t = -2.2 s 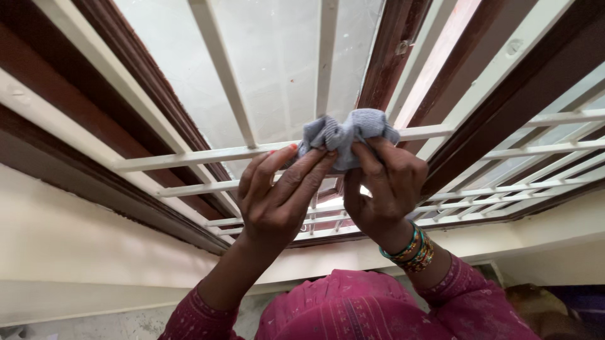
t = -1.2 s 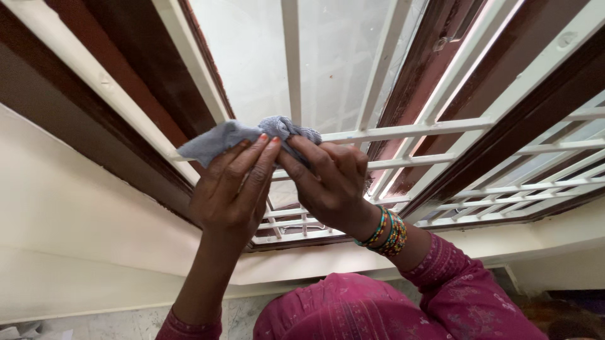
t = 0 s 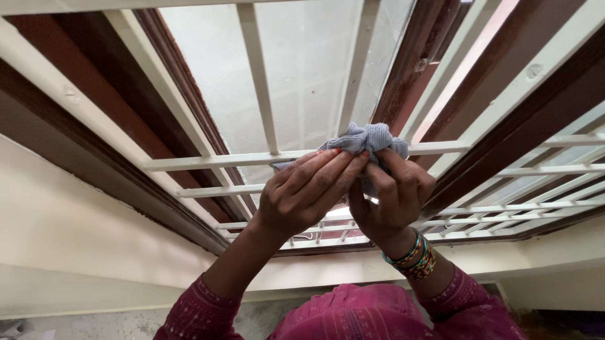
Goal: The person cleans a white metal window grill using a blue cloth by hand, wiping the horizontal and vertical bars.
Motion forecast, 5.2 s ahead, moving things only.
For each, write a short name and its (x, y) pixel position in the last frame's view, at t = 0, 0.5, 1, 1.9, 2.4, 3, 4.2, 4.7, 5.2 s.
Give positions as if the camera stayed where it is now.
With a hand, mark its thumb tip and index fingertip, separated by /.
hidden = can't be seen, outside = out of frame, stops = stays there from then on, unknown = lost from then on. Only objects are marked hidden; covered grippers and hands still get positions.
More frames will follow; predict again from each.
blue cloth: (363, 144) (189, 155) (233, 155) (427, 152) (245, 196) (228, 193) (329, 183) (197, 194) (289, 199)
left hand: (347, 171)/(361, 155) (185, 175)/(185, 166) (236, 175)/(236, 163) (418, 179)/(439, 164) (237, 214)/(243, 203) (228, 210)/(229, 196) (322, 200)/(331, 186) (192, 209)/(195, 193) (275, 208)/(274, 199)
right hand: (351, 168)/(367, 161) (207, 188)/(197, 173) (262, 182)/(249, 171) (433, 173)/(441, 171) (267, 219)/(252, 207) (254, 212)/(241, 201) (344, 201)/(340, 191) (216, 218)/(204, 200) (310, 209)/(298, 203)

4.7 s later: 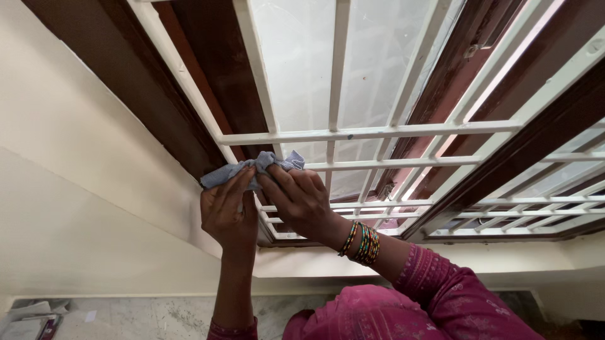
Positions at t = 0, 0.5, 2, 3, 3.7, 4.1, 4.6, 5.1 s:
blue cloth: (253, 169) (334, 178) (365, 168) (332, 183) (320, 195) (320, 168) (325, 206) (283, 185)
left hand: (246, 184)/(251, 168) (320, 187)/(321, 178) (379, 205)/(360, 176) (362, 229)/(323, 195) (336, 216)/(313, 191) (354, 210)/(315, 171) (342, 231)/(315, 207) (277, 198)/(264, 190)
right hand: (270, 192)/(262, 174) (353, 189)/(343, 182) (376, 208)/(380, 173) (347, 225)/(353, 181) (327, 219)/(328, 190) (327, 201)/(324, 175) (337, 225)/(333, 199) (310, 208)/(302, 182)

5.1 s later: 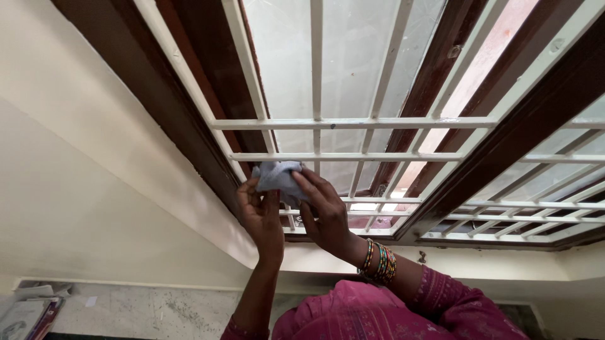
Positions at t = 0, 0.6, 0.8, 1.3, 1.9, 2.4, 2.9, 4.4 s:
blue cloth: (281, 178) (276, 166) (279, 183) (276, 167) (350, 216) (417, 160) (393, 186) (340, 174)
left hand: (275, 191)/(263, 182) (281, 177)/(272, 161) (284, 195)/(275, 185) (281, 185)/(268, 165) (350, 228)/(337, 204) (431, 212)/(407, 164) (420, 235)/(397, 191) (379, 212)/(337, 174)
right hand: (305, 201)/(298, 175) (288, 191)/(286, 165) (291, 206)/(287, 180) (290, 203)/(287, 167) (360, 227)/(367, 211) (418, 179)/(420, 168) (406, 202)/(411, 186) (351, 182)/(361, 182)

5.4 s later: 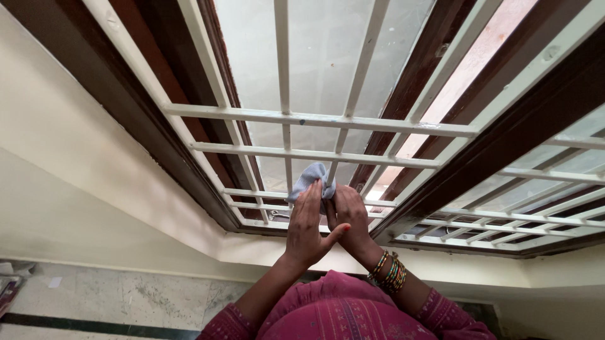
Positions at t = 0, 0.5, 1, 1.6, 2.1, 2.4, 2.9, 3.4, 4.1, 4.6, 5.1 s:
blue cloth: (313, 182) (315, 196) (255, 190) (278, 194) (356, 224) (350, 221) (331, 204) (339, 204) (297, 199) (281, 198) (346, 201)
left hand: (349, 226)/(318, 181) (314, 214)/(285, 193) (239, 203)/(234, 196) (271, 208)/(266, 200) (334, 218)/(330, 212) (322, 211)/(317, 199) (292, 202)/(300, 195) (356, 220)/(365, 205) (296, 206)/(303, 198) (286, 202)/(287, 196) (350, 208)/(356, 200)
right hand: (328, 199)/(330, 185) (325, 210)/(340, 198) (272, 211)/(262, 195) (295, 208)/(284, 199) (377, 226)/(391, 223) (397, 220)/(404, 215) (366, 207)/(372, 196) (373, 215)/(377, 203) (317, 214)/(309, 199) (305, 215)/(294, 201) (366, 217)/(364, 207)

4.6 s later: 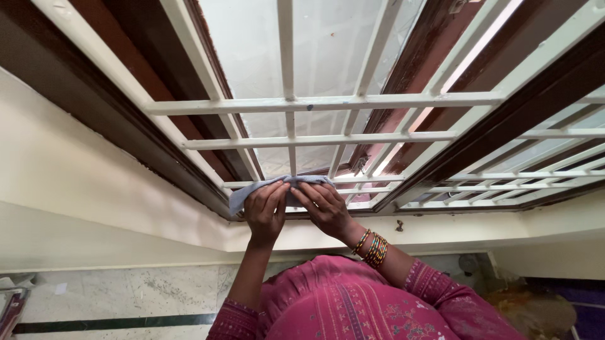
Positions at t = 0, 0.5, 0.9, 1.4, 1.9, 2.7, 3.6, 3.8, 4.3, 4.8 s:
blue cloth: (280, 186) (348, 180) (359, 181) (270, 191) (261, 198) (372, 189) (267, 196) (263, 195) (317, 195) (357, 206)
left hand: (286, 190)/(286, 184) (354, 187)/(360, 179) (361, 193)/(372, 180) (268, 197)/(274, 191) (259, 206)/(254, 200) (375, 203)/(383, 193) (254, 202)/(257, 199) (253, 200)/(252, 197) (313, 200)/(313, 198) (351, 214)/(346, 207)
right hand: (307, 201)/(294, 188) (370, 194)/(368, 184) (377, 194)/(379, 184) (292, 205)/(279, 193) (279, 220)/(264, 206) (393, 209)/(395, 195) (280, 208)/(270, 198) (276, 209)/(266, 196) (336, 208)/(329, 200) (367, 212)/(370, 204)

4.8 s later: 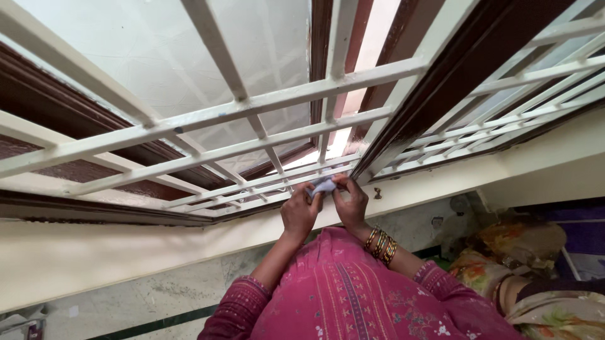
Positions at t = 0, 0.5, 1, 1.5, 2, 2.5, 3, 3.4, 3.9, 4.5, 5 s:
blue cloth: (323, 186) (307, 175) (318, 180) (310, 154) (311, 173) (310, 166) (310, 167) (314, 178) (284, 196) (281, 184) (278, 182)
left hand: (319, 195)/(313, 189) (306, 192)/(296, 174) (309, 188)/(299, 179) (319, 188)/(311, 168) (324, 196)/(312, 177) (327, 200)/(313, 175) (324, 201)/(311, 177) (324, 194)/(312, 176) (280, 212)/(263, 194) (288, 198)/(277, 182) (278, 191)/(274, 181)
right hand: (335, 189)/(336, 181) (323, 185)/(327, 168) (332, 178)/(334, 169) (322, 182)/(318, 166) (316, 201)/(322, 174) (322, 205)/(325, 175) (322, 203)/(325, 173) (321, 214)/(324, 181) (298, 226)/(291, 185) (299, 214)/(293, 177) (299, 211)/(294, 175)

